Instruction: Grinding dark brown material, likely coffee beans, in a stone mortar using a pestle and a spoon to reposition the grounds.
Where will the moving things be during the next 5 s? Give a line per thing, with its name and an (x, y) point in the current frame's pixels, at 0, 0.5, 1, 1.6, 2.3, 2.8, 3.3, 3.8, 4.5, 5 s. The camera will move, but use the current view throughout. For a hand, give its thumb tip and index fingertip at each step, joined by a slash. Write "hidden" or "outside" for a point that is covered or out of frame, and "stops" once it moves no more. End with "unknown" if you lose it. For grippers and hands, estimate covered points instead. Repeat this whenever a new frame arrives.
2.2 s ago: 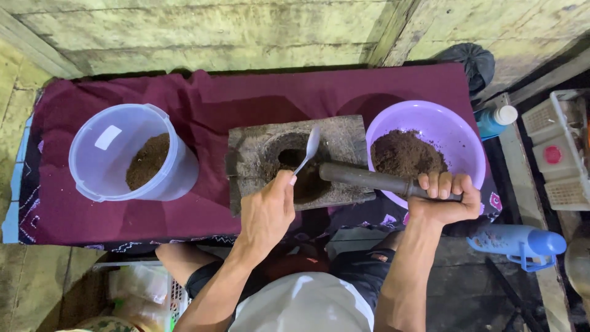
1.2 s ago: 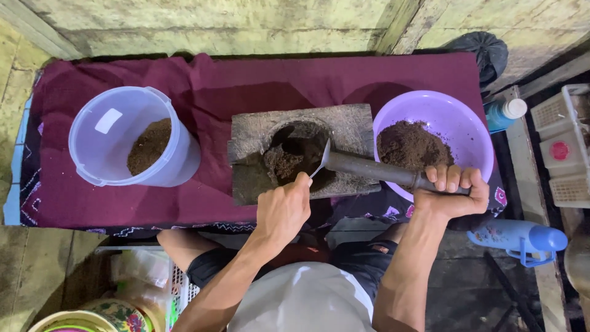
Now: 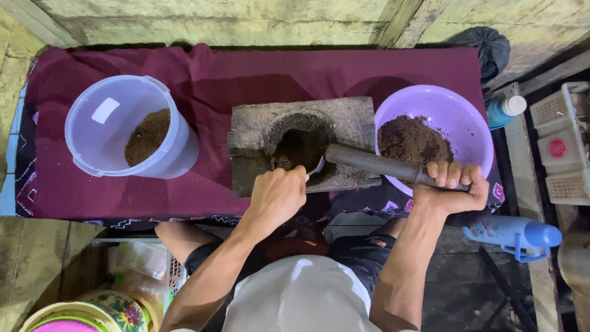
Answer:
dark cylindrical pestle: (397, 169) (398, 170) (396, 164) (397, 161) (397, 160) (395, 158) (395, 157) (391, 154) (294, 128) (255, 137)
metal spoon: (317, 168) (323, 159) (314, 148) (311, 147) hidden hidden (306, 141) (299, 134) (284, 117) (284, 117)
left hand: (299, 179)/(294, 184) (298, 172)/(290, 181) (291, 176)/(291, 162) (289, 180)/(289, 161) (287, 122)/(291, 122) (307, 119)/(302, 128) (301, 133)/(294, 138) (302, 111)/(309, 104) (293, 160)/(280, 124) (269, 152)/(257, 144)
right hand: (480, 172)/(471, 184) (477, 171)/(469, 183) (474, 163)/(467, 174) (469, 173)/(460, 177) (469, 170)/(463, 179) (471, 168)/(463, 174) (473, 167)/(464, 171) (467, 161)/(458, 168) (265, 140)/(275, 132) (306, 99)/(318, 49)

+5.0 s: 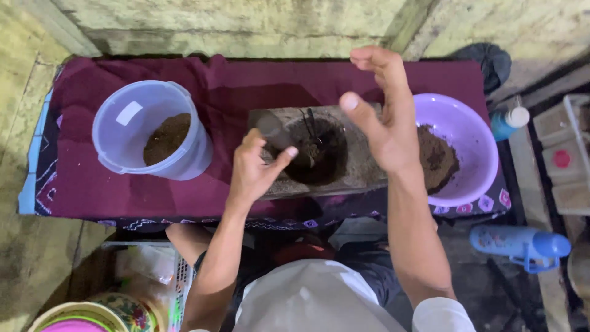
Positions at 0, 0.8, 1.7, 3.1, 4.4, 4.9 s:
dark cylindrical pestle: (281, 138) (222, 142) (217, 146) (241, 134) (239, 151) (239, 151)
metal spoon: (310, 124) (310, 124) (310, 124) (309, 132) (311, 135) (324, 140)
left hand: (294, 153)/(283, 145) (199, 133)/(201, 126) (216, 157)/(208, 150) (250, 149)/(247, 130) (276, 147)/(280, 131) (281, 147)/(281, 131)
right hand: (342, 101)/(354, 55) (393, 139)/(394, 132) (405, 157)/(404, 152) (308, 121)/(312, 110) (328, 130)/(323, 136) (329, 148)/(330, 162)

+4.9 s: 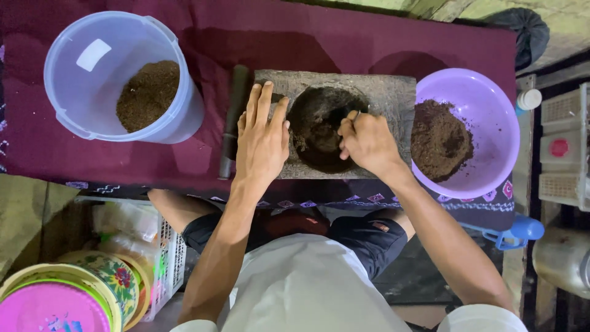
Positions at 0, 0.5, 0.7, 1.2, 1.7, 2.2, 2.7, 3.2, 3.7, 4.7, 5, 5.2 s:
metal spoon: (339, 120) (334, 126) (335, 129) (357, 126) (335, 124) (346, 131) (333, 145) (333, 136) (333, 139) (334, 109) (335, 107) (323, 110)
left hand: (285, 121)/(286, 101) (283, 124)/(288, 106) (280, 126)/(288, 104) (277, 132)/(289, 105) (274, 133)/(285, 102) (274, 133)/(284, 100) (275, 128)/(284, 99) (281, 126)/(281, 97) (278, 126)/(279, 95) (270, 134)/(279, 99) stops
right hand: (340, 126)/(338, 142) (341, 122)/(338, 123) (344, 127)/(346, 140) (361, 119)/(352, 118) (328, 116)/(312, 126) (337, 125)/(327, 135) (321, 142)/(310, 152) (326, 134)/(317, 140) (333, 146)/(326, 150) (323, 113)/(319, 120) (323, 112)/(320, 121) (317, 112)/(313, 119)

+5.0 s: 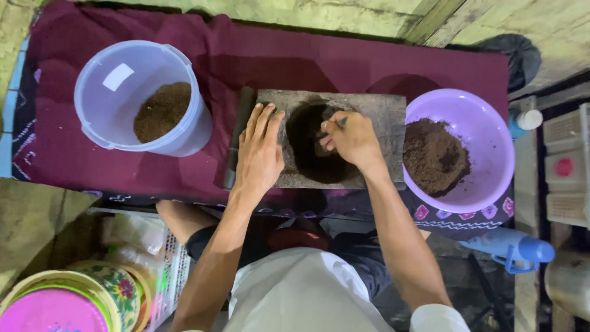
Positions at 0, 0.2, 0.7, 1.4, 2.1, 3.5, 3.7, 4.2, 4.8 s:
metal spoon: (337, 124) (325, 126) (335, 130) (332, 114) (332, 136) (342, 158) (344, 161) (349, 148) (345, 143)
left hand: (274, 147)/(282, 115) (276, 146)/(284, 116) (275, 143)/(283, 118) (290, 141)/(286, 119) (290, 139)/(287, 117) (283, 137)/(287, 117) (278, 140)/(287, 118) stops
right hand: (325, 128)/(322, 137) (319, 127)/(316, 134) (325, 130)/(321, 140) (348, 123)/(350, 123) (348, 155)/(351, 151) (349, 158)/(351, 162) (355, 161)/(351, 162) (365, 149)/(358, 148) (365, 145)/(361, 142)

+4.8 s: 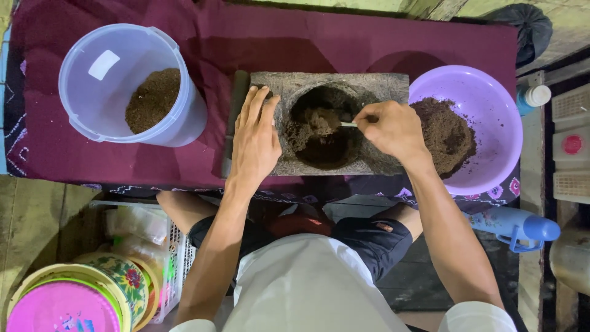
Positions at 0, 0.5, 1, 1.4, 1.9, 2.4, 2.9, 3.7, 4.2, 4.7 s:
metal spoon: (343, 124) (336, 124) (350, 115) (358, 100) (363, 85) (368, 66) (352, 91) (331, 143) (370, 80) (376, 64)
right hand: (365, 125)/(360, 122) (364, 128)/(360, 124) (390, 121)/(380, 112) (406, 104)/(395, 95) (414, 97)/(405, 81) (420, 81)/(417, 56) (407, 98)/(393, 79) (360, 141)/(354, 140) (414, 90)/(406, 81) (426, 76)/(418, 62)

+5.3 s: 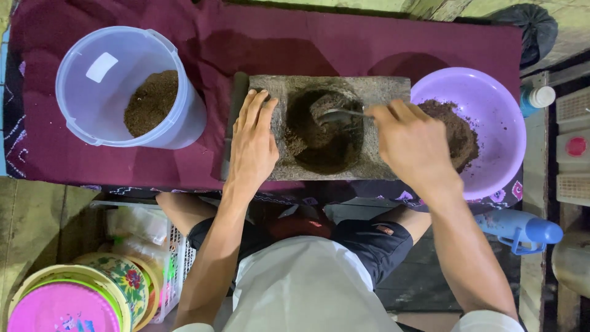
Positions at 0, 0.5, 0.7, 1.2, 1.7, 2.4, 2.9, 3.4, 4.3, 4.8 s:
metal spoon: (343, 113) (341, 118) (339, 124) (333, 137) (335, 115) (325, 102) (314, 107) (309, 118) (330, 135) (334, 145)
left hand: (266, 133)/(276, 101) (266, 132)/(275, 100) (265, 130)/(274, 101) (264, 120)/(272, 93) (275, 116)/(271, 95) (275, 129)/(270, 96) (265, 122)/(275, 95) (258, 129)/(273, 99) (260, 128)/(275, 103) (269, 127)/(280, 104)
right hand: (381, 116)/(372, 111) (368, 124)/(364, 118) (366, 130)/(364, 122) (354, 141)/(358, 138) (368, 109)/(364, 96) (357, 122)/(346, 107) (341, 111)/(330, 99) (333, 120)/(323, 117) (346, 138)/(350, 140) (349, 150)/(345, 144)

